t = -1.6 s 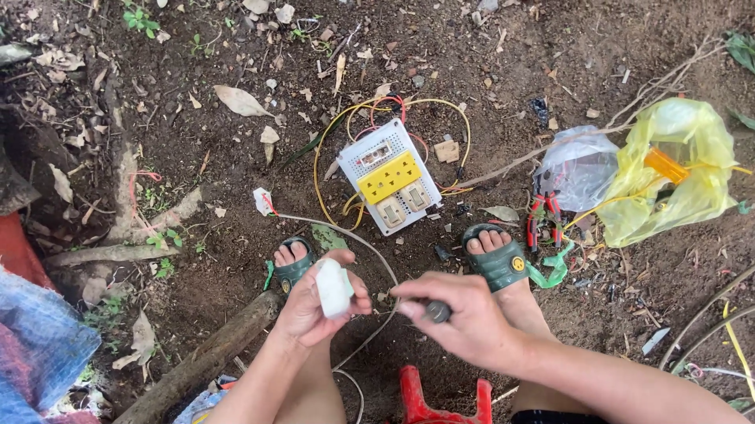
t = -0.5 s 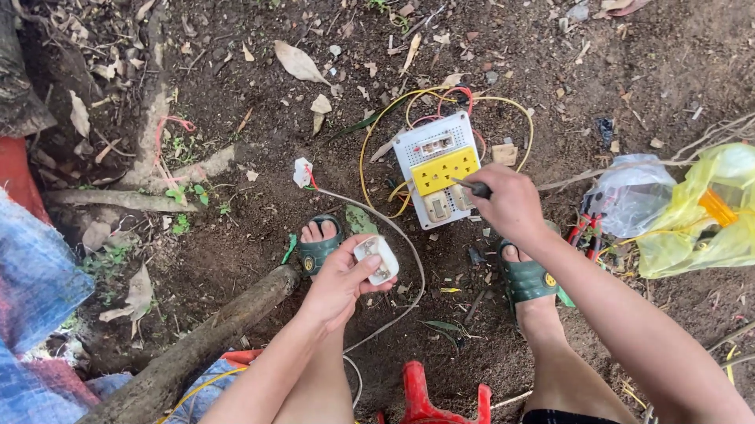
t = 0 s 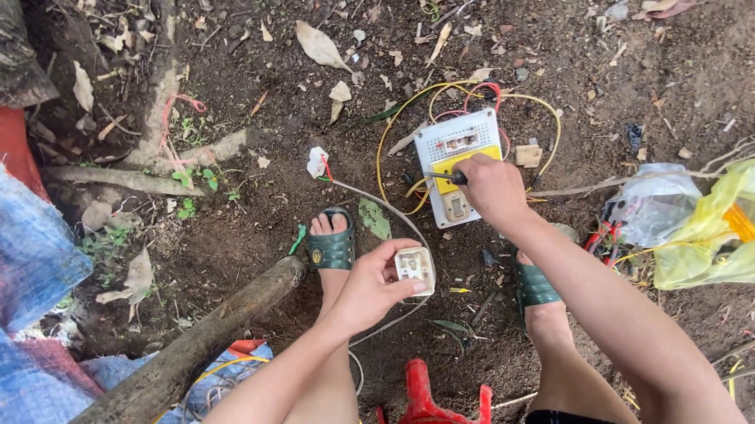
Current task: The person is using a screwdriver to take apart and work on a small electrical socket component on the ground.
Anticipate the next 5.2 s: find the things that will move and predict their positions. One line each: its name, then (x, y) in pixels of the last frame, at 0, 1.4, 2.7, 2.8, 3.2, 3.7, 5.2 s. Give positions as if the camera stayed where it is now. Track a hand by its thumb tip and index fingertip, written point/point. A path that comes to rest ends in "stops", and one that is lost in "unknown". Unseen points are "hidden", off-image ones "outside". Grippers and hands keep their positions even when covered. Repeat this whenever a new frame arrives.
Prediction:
small white electrical socket: (414, 271) (471, 293) (491, 298) (491, 298) (490, 299) (489, 299) (486, 294)
black-handled screwdriver: (455, 178) (519, 290) (516, 313) (514, 314) (516, 312) (518, 310) (589, 301)
left hand: (424, 288)/(420, 245) (479, 310)/(476, 267) (499, 317)/(499, 274) (499, 316)/(499, 277) (503, 323)/(498, 278) (501, 321)/(496, 274) (493, 314)/(489, 270)
right hand: (462, 183)/(459, 175) (481, 295)/(487, 274) (505, 301)/(507, 285) (513, 303)/(508, 286) (505, 303)/(508, 282) (501, 304)/(506, 283) (587, 317)/(581, 275)

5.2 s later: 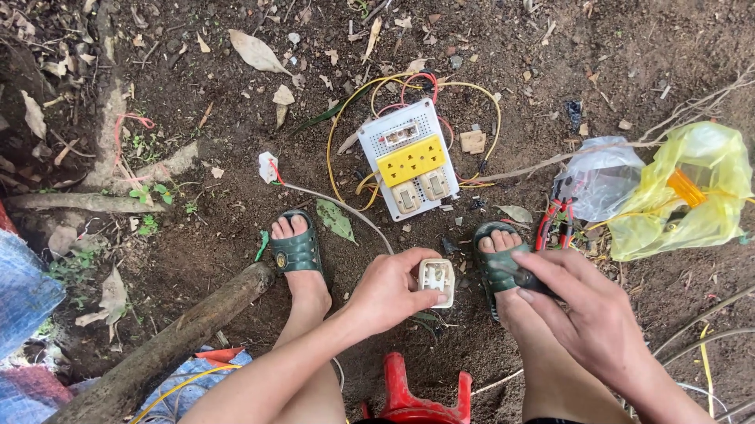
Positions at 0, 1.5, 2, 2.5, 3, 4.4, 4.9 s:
small white electrical socket: (436, 283) (437, 287) (429, 295) (431, 292) (435, 301) (435, 294) (434, 291)
black-handled screwdriver: (527, 280) (479, 303) (472, 313) (477, 308) (478, 320) (479, 307) (479, 306)
left hand: (442, 302)/(439, 259) (443, 304)/(440, 265) (433, 310)/(435, 272) (430, 311)/(437, 274) (442, 323)/(443, 284) (440, 314)/(440, 272) (439, 312)/(437, 267)
right hand: (527, 296)/(518, 256) (499, 335)/(491, 317) (469, 347)/(471, 322) (475, 360)/(458, 341) (476, 360)/(480, 333) (511, 361)/(492, 331) (501, 371)/(492, 325)

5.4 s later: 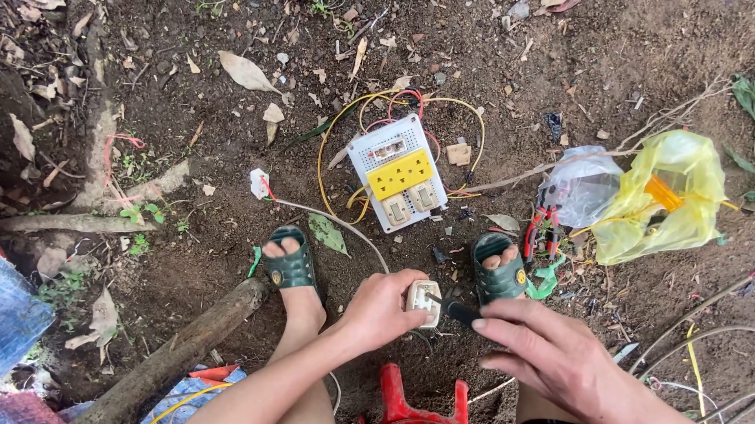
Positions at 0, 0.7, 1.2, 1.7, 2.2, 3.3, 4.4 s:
small white electrical socket: (423, 303) (415, 302) (416, 298) (419, 297) (410, 282) (387, 251) (386, 249)
black-handled screwdriver: (465, 314) (452, 319) (454, 309) (461, 311) (458, 300) (419, 285) (448, 283)
left hand: (429, 321)/(426, 278) (421, 319)/(419, 278) (422, 316)/(418, 275) (425, 314)/(420, 270) (411, 296)/(406, 260) (383, 267)/(387, 234) (399, 259)/(398, 227)
right hand: (485, 371)/(478, 324) (473, 369)/(463, 335) (496, 358)/(470, 346) (482, 356)/(481, 325) (464, 324)/(489, 308) (428, 308)/(418, 265) (448, 302)/(443, 269)

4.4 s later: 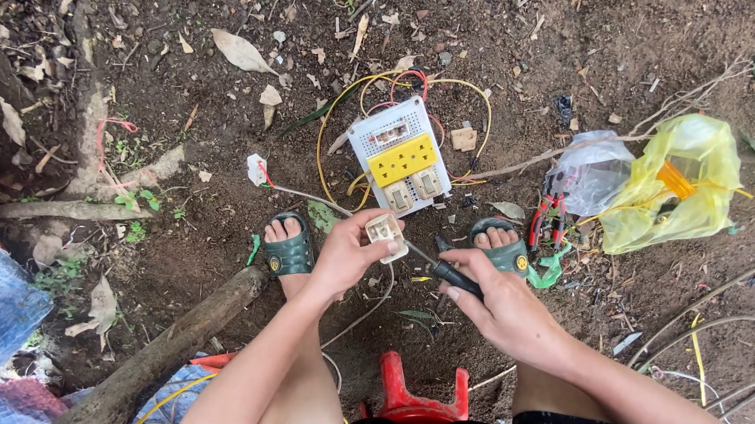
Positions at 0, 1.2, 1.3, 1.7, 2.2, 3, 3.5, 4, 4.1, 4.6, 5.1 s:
small white electrical socket: (386, 237) (392, 240) (391, 239) (387, 237) (391, 228) (386, 224) (393, 226) (399, 245) (400, 246) (404, 250) (390, 240)
black-handled screwdriver: (448, 272) (420, 268) (425, 271) (423, 264) (428, 262) (429, 257) (430, 265) (461, 275) (458, 276) (446, 275) (427, 273)
left hand: (398, 247)/(397, 214) (394, 255)/(394, 226) (392, 253)/(389, 222) (386, 252)/(384, 224) (386, 241)/(386, 213) (389, 242)/(387, 211) (389, 238)/(389, 207) (409, 256)/(411, 219) (411, 259)/(411, 221) (412, 263)/(412, 232) (388, 254)/(391, 224)
right hand: (448, 291)/(443, 258) (459, 291)/(431, 260) (429, 285)/(429, 255) (429, 274)/(417, 257) (431, 266)/(413, 248) (429, 286)/(424, 239) (428, 271)/(423, 270) (461, 300)/(458, 264) (464, 294)/(460, 261) (455, 293)/(451, 262) (431, 287)/(431, 256)

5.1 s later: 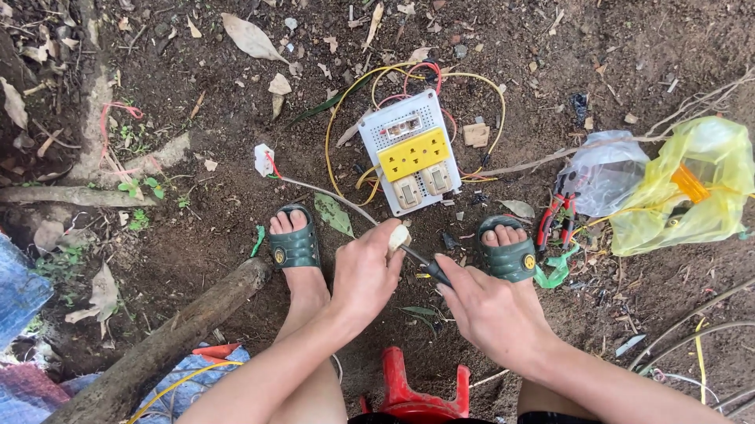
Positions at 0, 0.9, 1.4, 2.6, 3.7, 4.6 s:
black-handled screwdriver: (436, 272) (439, 271) (445, 258) (443, 273) stops
left hand: (396, 252)/(400, 222) (399, 237)/(402, 206) (411, 240)/(409, 208) (404, 248)/(404, 222) (404, 244)/(405, 214) (406, 245)/(410, 221)
right hand: (440, 287)/(441, 256) (434, 276)/(411, 253) (451, 281)/(447, 245) (445, 289)/(450, 260) (446, 275)/(424, 254) (439, 276)/(433, 252)

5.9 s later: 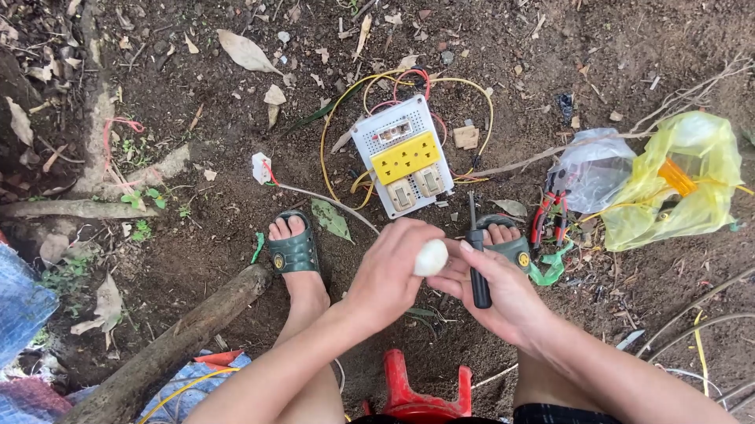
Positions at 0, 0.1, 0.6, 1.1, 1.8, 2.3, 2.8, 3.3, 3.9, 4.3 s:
small white electrical socket: (431, 257) (416, 245) (408, 245) (410, 250) (425, 298) (424, 299) (414, 275) (395, 260) (382, 261) (383, 263)
black-handled screwdriver: (478, 256) (481, 256) (515, 239) (516, 242) (473, 283) (466, 285) (525, 246) (475, 255) (470, 249) (468, 252)
left hand: (421, 256)/(442, 234) (416, 259)/(428, 223) (410, 263)/(420, 216) (404, 240)/(422, 224) (455, 287)/(465, 276) (453, 287)/(461, 279) (438, 260)/(444, 252) (408, 249)/(415, 232) (392, 249)/(402, 234) (393, 251)/(403, 235)
right hand: (463, 246)/(436, 240) (460, 250)/(434, 243) (485, 248)/(477, 227) (483, 259)/(476, 236) (455, 288)/(457, 234) (454, 294)/(451, 237) (487, 253)/(481, 236) (472, 257)/(480, 248) stops

